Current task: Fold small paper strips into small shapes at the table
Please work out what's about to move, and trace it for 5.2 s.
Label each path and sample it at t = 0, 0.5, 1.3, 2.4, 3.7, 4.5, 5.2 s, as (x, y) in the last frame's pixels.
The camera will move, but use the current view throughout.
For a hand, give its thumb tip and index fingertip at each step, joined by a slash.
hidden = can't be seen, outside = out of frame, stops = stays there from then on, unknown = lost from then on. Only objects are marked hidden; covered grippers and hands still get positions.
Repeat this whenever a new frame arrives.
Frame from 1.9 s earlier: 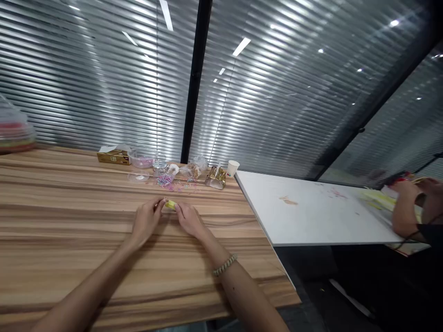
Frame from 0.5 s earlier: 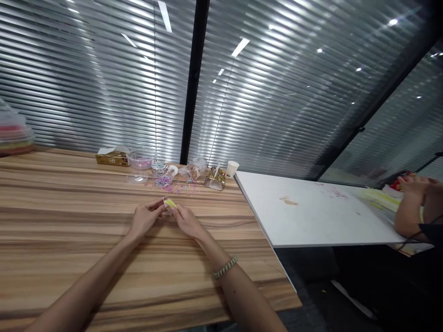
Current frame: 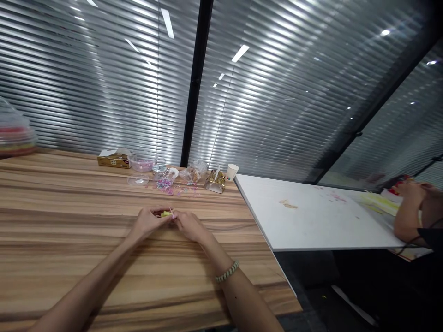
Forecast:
yellow folded paper strips: (166, 214) (185, 198) (171, 209) (171, 211) (186, 199) (184, 201) (188, 203)
left hand: (174, 215)/(172, 210) (178, 213)/(179, 219) (167, 208)/(162, 213) (173, 209)/(172, 204) (171, 213)/(172, 214) (176, 214)/(176, 209) (180, 217)/(179, 222)
right hand: (175, 218)/(169, 221) (187, 201)/(182, 208) (176, 212)/(172, 215) (169, 214)/(166, 216) (180, 207)/(173, 205) (177, 209)/(175, 214) (182, 214)/(180, 216)

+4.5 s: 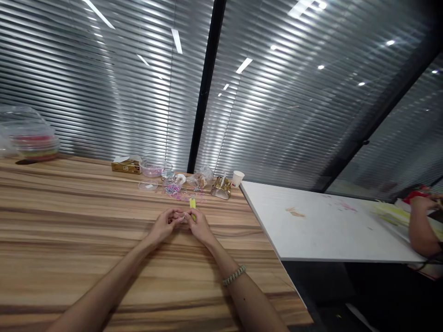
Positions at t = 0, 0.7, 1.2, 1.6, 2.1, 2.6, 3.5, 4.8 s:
yellow folded paper strips: (192, 206) (196, 208) (196, 207) (186, 210) (178, 217) (188, 209) (176, 219) hidden
left hand: (185, 218)/(185, 213) (189, 221)/(187, 226) (184, 218)/(190, 212) (180, 217)/(179, 209) (184, 221)/(183, 212) (188, 224)/(190, 226) (177, 206)/(178, 215) unknown
right hand: (185, 213)/(184, 218) (190, 219)/(189, 220) (188, 217)/(189, 222) (187, 213)/(182, 210) (186, 220)/(181, 220) (190, 210)/(186, 216) (183, 222)/(175, 220) (175, 226)/(175, 217)

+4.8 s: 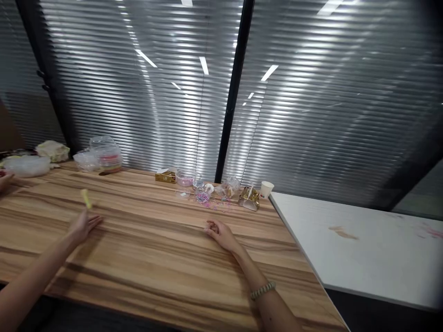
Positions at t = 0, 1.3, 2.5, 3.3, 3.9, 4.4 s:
beige folded paper strips: (343, 232) hidden (221, 211) (217, 209) stops
right hand: (207, 230)/(206, 223) (327, 231)/(321, 232) (223, 209)/(219, 214) (213, 215)/(211, 224) (216, 213)/(211, 214) (217, 211)/(213, 215)

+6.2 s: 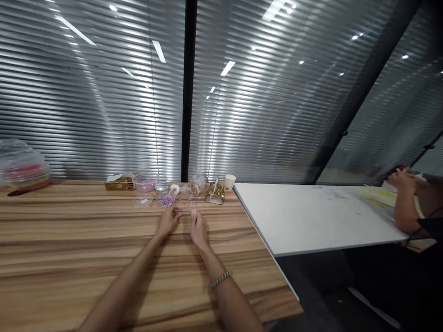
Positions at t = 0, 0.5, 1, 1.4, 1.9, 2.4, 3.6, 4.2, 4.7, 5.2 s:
beige folded paper strips: (194, 215) (192, 213) (188, 216) (184, 219) (185, 219) (182, 217) (174, 223) (183, 214) (175, 221) (174, 225)
left hand: (182, 214)/(182, 212) (185, 211)/(184, 214) (174, 221)/(173, 224) (177, 222)/(178, 227) (176, 221)/(181, 228) (170, 219)/(173, 215) (179, 229)/(181, 227) (182, 227)/(182, 231) (173, 221)/(170, 228) (168, 216)/(172, 219)

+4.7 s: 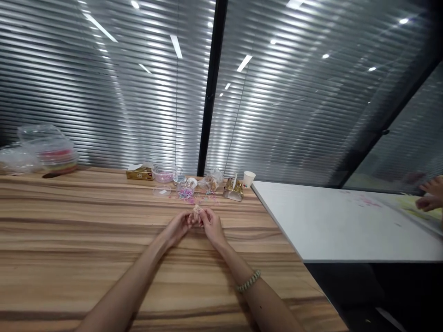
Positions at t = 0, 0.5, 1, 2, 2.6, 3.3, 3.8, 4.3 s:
beige folded paper strips: (197, 212) (194, 217) (192, 219) (204, 212) (200, 222) (196, 221) stops
left hand: (194, 213)/(192, 219) (189, 207)/(193, 211) (193, 209)/(195, 217) (200, 220)/(200, 222) (200, 215)/(200, 215) (197, 212)/(197, 216) (198, 214)/(195, 218) (200, 216)/(196, 219)
right hand: (200, 211)/(197, 218) (198, 217)/(191, 214) (196, 221)/(193, 219) (200, 213)/(202, 210) (198, 214)/(197, 217) (195, 217)/(199, 228) (195, 217)/(194, 227) (195, 218)/(194, 227)

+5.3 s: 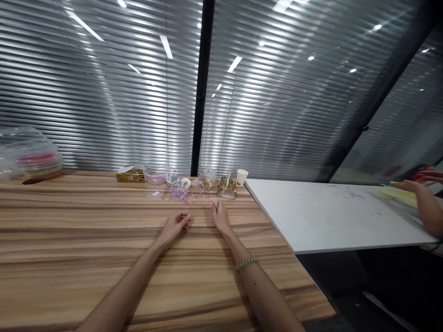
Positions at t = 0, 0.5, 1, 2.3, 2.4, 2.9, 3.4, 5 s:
beige folded paper strips: (215, 205) (216, 205) (210, 204) (205, 213) (205, 213) (202, 217) (205, 214) (195, 214)
left hand: (192, 215)/(190, 217) (195, 218)/(193, 223) (195, 219)/(193, 224) (195, 222)/(198, 218) (195, 220)/(197, 221) (197, 220)/(196, 222) (196, 221)/(195, 228) (195, 219)/(194, 214)
right hand: (212, 204)/(211, 206) (212, 206)/(213, 202) (210, 207)/(209, 205) (194, 218)/(196, 220) (194, 218)/(196, 220) (195, 218)/(196, 223) (200, 217)/(200, 218) (197, 213)/(190, 211)

